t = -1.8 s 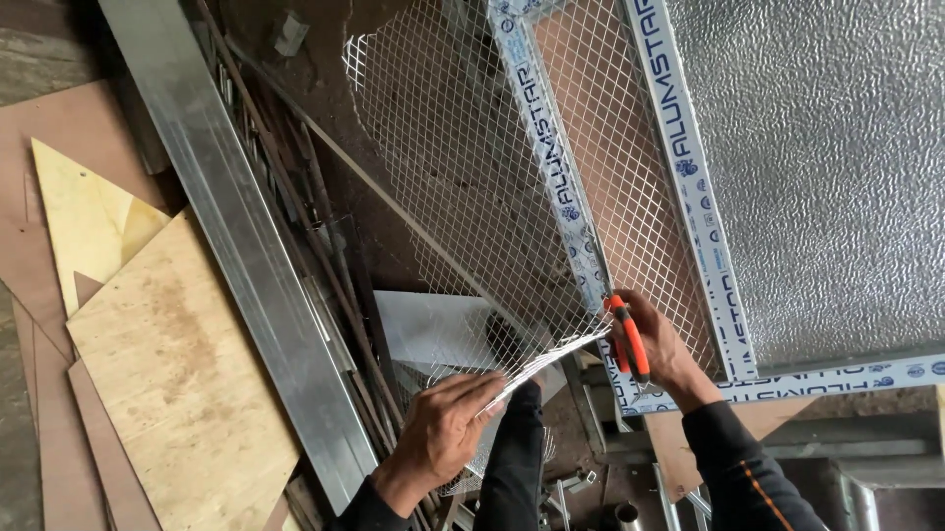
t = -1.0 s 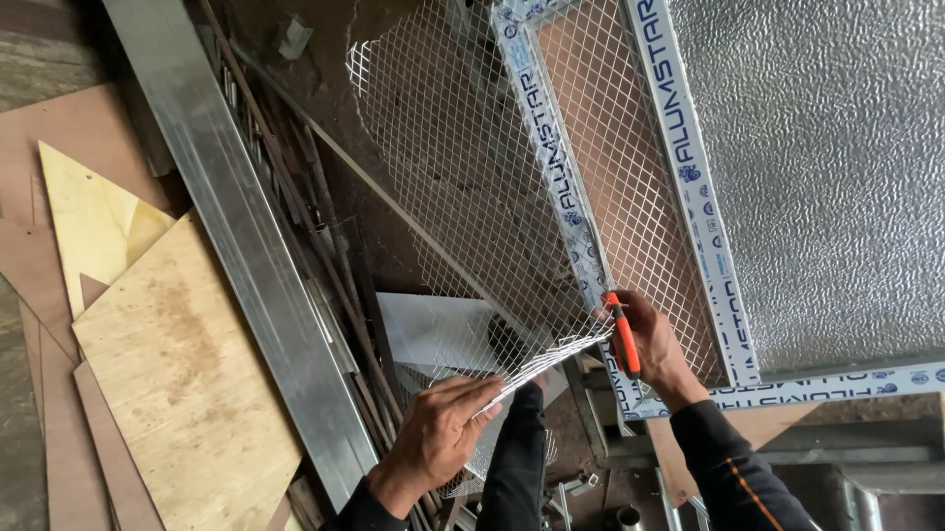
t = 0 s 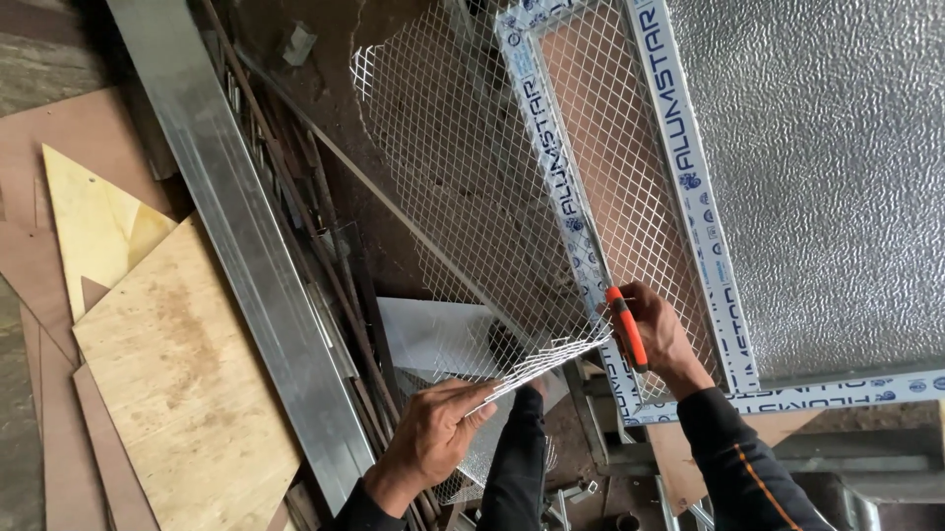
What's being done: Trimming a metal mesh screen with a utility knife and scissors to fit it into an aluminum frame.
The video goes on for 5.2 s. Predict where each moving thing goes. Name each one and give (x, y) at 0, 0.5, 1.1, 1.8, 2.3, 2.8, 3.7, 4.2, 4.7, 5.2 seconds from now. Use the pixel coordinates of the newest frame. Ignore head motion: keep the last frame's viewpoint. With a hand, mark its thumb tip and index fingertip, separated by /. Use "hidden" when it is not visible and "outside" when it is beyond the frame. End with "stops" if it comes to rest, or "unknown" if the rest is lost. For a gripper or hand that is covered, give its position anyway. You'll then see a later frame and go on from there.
orange-handled scissors: (622, 314) (621, 297) (620, 295) (623, 293) (614, 293) (616, 279) (612, 277) (610, 258) (607, 250) (601, 239)
left hand: (494, 405)/(499, 383) (485, 405)/(495, 382) (475, 404)/(486, 382) (483, 410)/(492, 387) (480, 408)/(491, 387) (471, 407)/(483, 387) (458, 402)/(474, 388) (450, 405)/(468, 390) (440, 404)/(458, 381) (432, 401)/(450, 375)
right hand: (613, 307)/(611, 301) (604, 295)/(604, 285) (609, 298)/(603, 282) (606, 293)/(603, 273) (604, 289)/(605, 291) (596, 274)/(601, 260) (601, 274)/(604, 266) (596, 260)/(605, 245) (592, 251)/(600, 238) (592, 239)/(600, 232)

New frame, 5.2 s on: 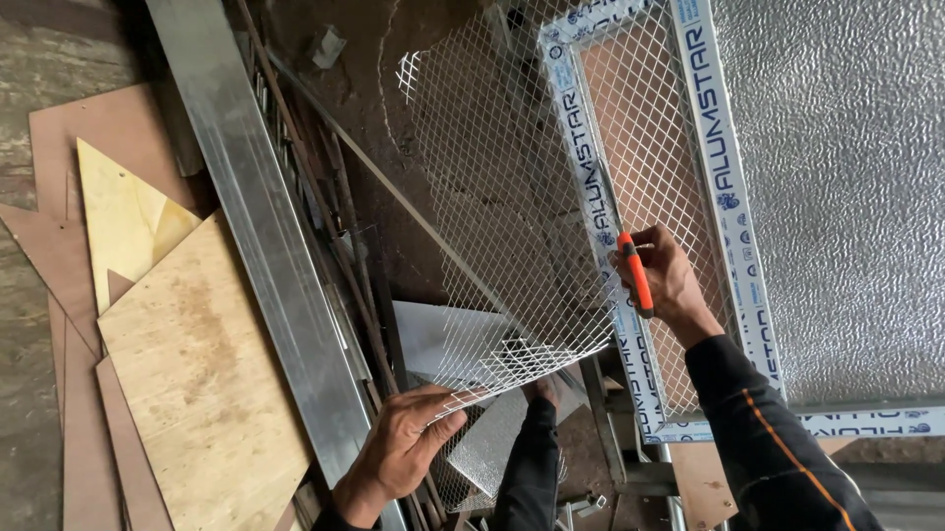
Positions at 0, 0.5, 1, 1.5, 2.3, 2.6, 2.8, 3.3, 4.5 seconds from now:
orange-handled scissors: (631, 257) (627, 241) (627, 242) (631, 232) (623, 215) (617, 218) (616, 216) (618, 205) (613, 180)
diamond metal mesh strip: (506, 221) (506, 227) (502, 229) (502, 233) (499, 234) (499, 239) (497, 239) (495, 240) (490, 242)
left hand: (462, 415)/(480, 389) (446, 415)/(465, 400) (433, 413)/(454, 401) (426, 410)/(449, 391) (410, 407)/(436, 391) (409, 407)/(434, 390) (402, 406)/(429, 392) (392, 406)/(420, 390) (368, 397)/(396, 384)
right hand: (621, 257)/(629, 250) (610, 244)/(622, 233) (617, 241)/(624, 237) (615, 230)/(618, 223) (609, 212)/(616, 205) (610, 207)/(613, 212) (611, 211)/(611, 209) (603, 201)/(609, 200) (597, 179)/(607, 175)

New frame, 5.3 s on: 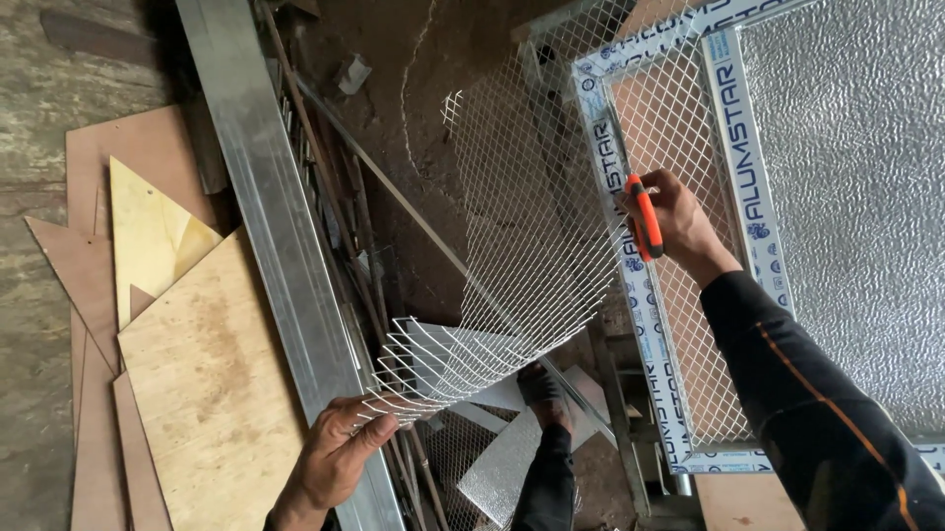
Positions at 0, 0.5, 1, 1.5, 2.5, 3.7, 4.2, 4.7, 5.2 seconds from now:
orange-handled scissors: (639, 202) (640, 184) (633, 186) (636, 178) (633, 172) (627, 137) (623, 133) (624, 120) (619, 109)
diamond metal mesh strip: (524, 268) (521, 270) (513, 270) (511, 269) (497, 263) (477, 260) (471, 265) (468, 267) (461, 268)
left hand: (389, 420)/(416, 406) (377, 417)/(404, 399) (355, 403)/(379, 385) (340, 400)/(364, 383) (318, 396)/(341, 382) (265, 396)/(283, 376) (268, 408)/(286, 381) (268, 406)/(286, 378) (251, 410)/(272, 377)
right hand: (627, 197)/(630, 192) (624, 187)/(626, 181) (623, 185)/(630, 183) (623, 182)/(627, 174) (622, 172)/(624, 168) (612, 141)/(616, 135) (611, 131)/(619, 144) (617, 115)/(618, 117) (601, 100)/(606, 106)

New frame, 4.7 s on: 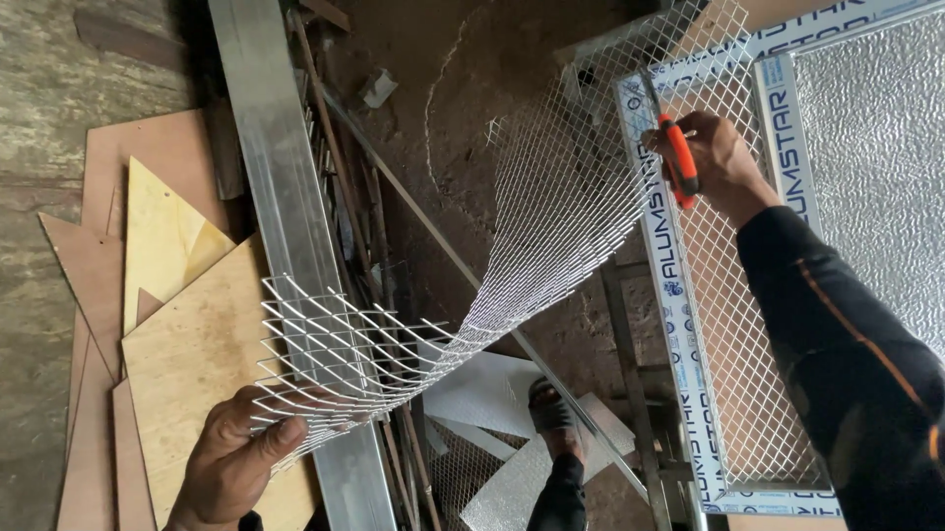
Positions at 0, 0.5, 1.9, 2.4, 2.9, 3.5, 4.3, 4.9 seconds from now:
orange-handled scissors: (672, 140) (673, 128) (682, 261) (734, 513) outside outside outside outside
diamond metal mesh strip: (509, 283) (503, 284) (361, 343) outside hidden hidden hidden hidden
left hand: (296, 423)/(315, 394) (277, 427)/(299, 392) outside outside outside (689, 391)/(691, 306) (718, 394)/(701, 302) (474, 381)/(464, 330)
right hand: (663, 136)/(663, 137) (653, 119)/(655, 125) (678, 228)/(702, 276) (741, 519)/(730, 498) outside outside outside (641, 415)/(689, 364)

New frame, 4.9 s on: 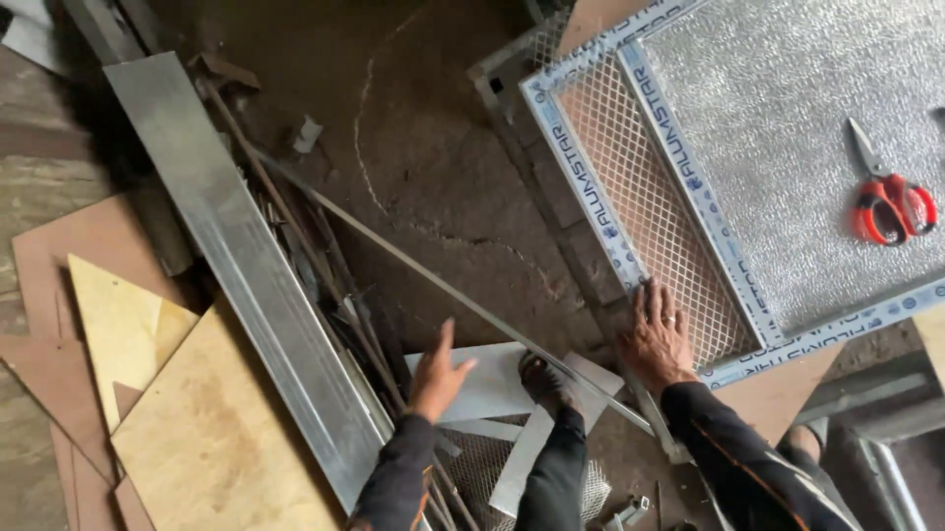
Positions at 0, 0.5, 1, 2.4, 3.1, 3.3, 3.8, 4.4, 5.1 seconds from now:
left hand: (473, 363)/(450, 322) (456, 484)/(436, 460) (485, 284)/(468, 259) (583, 146)/(618, 96) (608, 218)/(621, 209) (632, 255)/(632, 217) (639, 258)/(639, 211) (644, 259)/(650, 204) (681, 314)/(679, 229)
right hand: (615, 341)/(637, 288) (617, 340)/(640, 287) (600, 303)/(625, 256) (619, 228)/(644, 209) (628, 271)/(653, 261) (658, 287)/(681, 298) (705, 304)/(713, 315) (858, 262)/(868, 263) (694, 334)/(768, 372)

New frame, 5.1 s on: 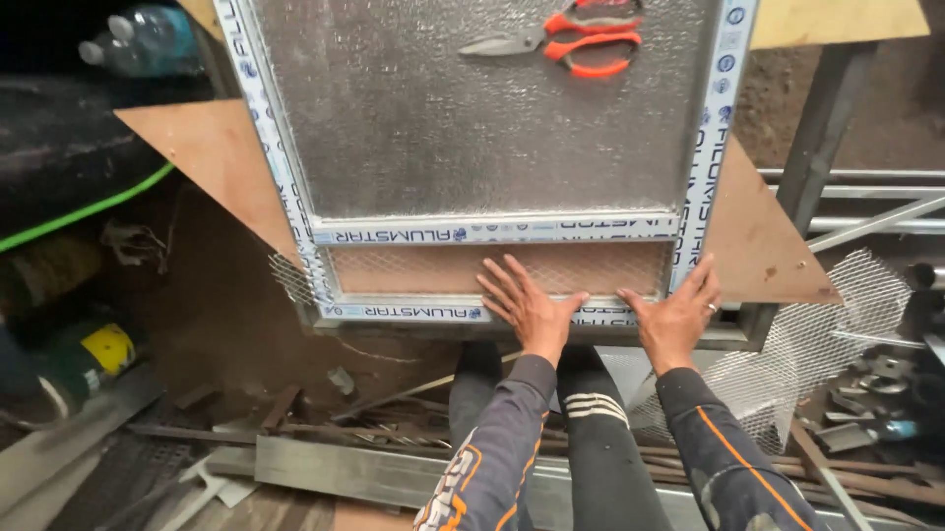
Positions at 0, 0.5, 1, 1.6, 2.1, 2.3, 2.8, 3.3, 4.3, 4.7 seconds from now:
yellow and black screwdriver: hidden hidden hidden hidden hidden hidden outside outside (652, 368) (647, 356)
left hand: (589, 302)/(506, 258) (537, 301)/(484, 258) (529, 296)/(450, 248) (564, 330)/(557, 294) (584, 333)/(605, 298) stops
right hand: (618, 299)/(710, 258) (621, 290)/(715, 256) (620, 286)/(715, 260) (618, 293)/(711, 260) (623, 295)/(708, 258) (637, 293)/(710, 252) (632, 35)/outside outside (653, 391)/(665, 367) (652, 377)/(659, 371)

